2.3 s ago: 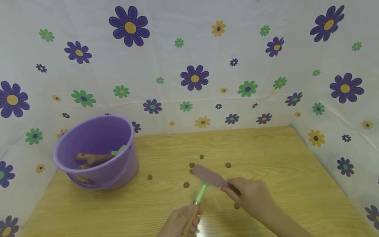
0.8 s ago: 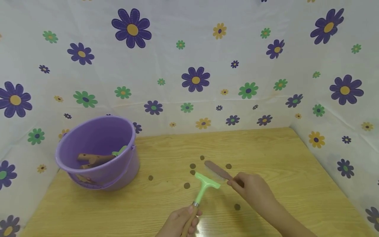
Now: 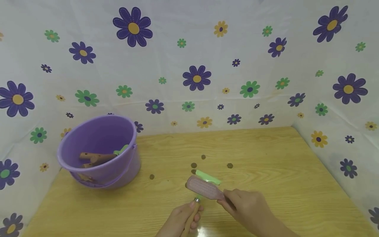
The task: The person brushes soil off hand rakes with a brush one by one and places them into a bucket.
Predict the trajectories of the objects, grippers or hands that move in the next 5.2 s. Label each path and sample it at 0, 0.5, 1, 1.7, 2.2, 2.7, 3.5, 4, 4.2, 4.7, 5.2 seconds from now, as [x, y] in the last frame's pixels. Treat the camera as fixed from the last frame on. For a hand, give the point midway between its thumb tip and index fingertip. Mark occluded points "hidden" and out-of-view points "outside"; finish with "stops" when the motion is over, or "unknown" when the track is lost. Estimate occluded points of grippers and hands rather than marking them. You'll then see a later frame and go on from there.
mauve brush with white bristles: [216, 194] [215, 195] [220, 186] [225, 182] [226, 183] [228, 178] [226, 183] [220, 194] [218, 195] [222, 190] [225, 180]
right hand: [214, 192] [213, 193] [217, 185] [223, 186] [226, 188] [227, 183] [223, 185] [217, 194] [216, 194] [218, 189] [222, 182]

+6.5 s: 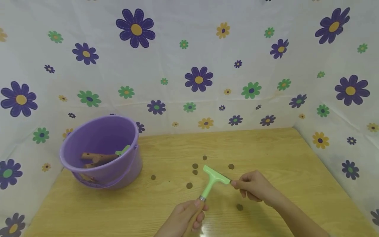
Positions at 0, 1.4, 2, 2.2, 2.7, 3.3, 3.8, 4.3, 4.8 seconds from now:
green hand rake with wooden handle: [204, 195] [202, 197] [202, 197] [202, 197] [203, 196] [201, 198] [199, 197] [171, 183] [122, 156]
mauve brush with white bristles: [231, 182] [220, 195] [220, 196] [220, 194] [224, 187] [230, 180] [227, 182] [232, 184] [240, 178]
left hand: [199, 200] [198, 198] [199, 199] [198, 199] [198, 201] [195, 202] [192, 203] [167, 188] [121, 166]
right hand: [227, 184] [217, 195] [217, 195] [219, 193] [222, 187] [225, 184] [224, 188] [227, 187] [235, 181]

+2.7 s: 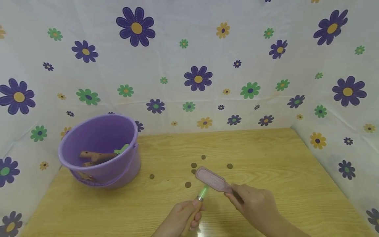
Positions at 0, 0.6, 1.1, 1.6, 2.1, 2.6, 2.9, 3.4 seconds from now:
green hand rake with wooden handle: [201, 195] [200, 197] [198, 195] [169, 181] [121, 155] [88, 137] [92, 140] [101, 150]
mauve brush with white bristles: [223, 186] [228, 179] [226, 181] [230, 183] [239, 177] [253, 174] [267, 172] [276, 172]
left hand: [196, 199] [194, 201] [190, 201] [166, 187] [120, 165] [87, 145] [91, 143] [97, 151]
right hand: [221, 186] [223, 183] [223, 187] [226, 186] [233, 180] [248, 176] [260, 173] [269, 176]

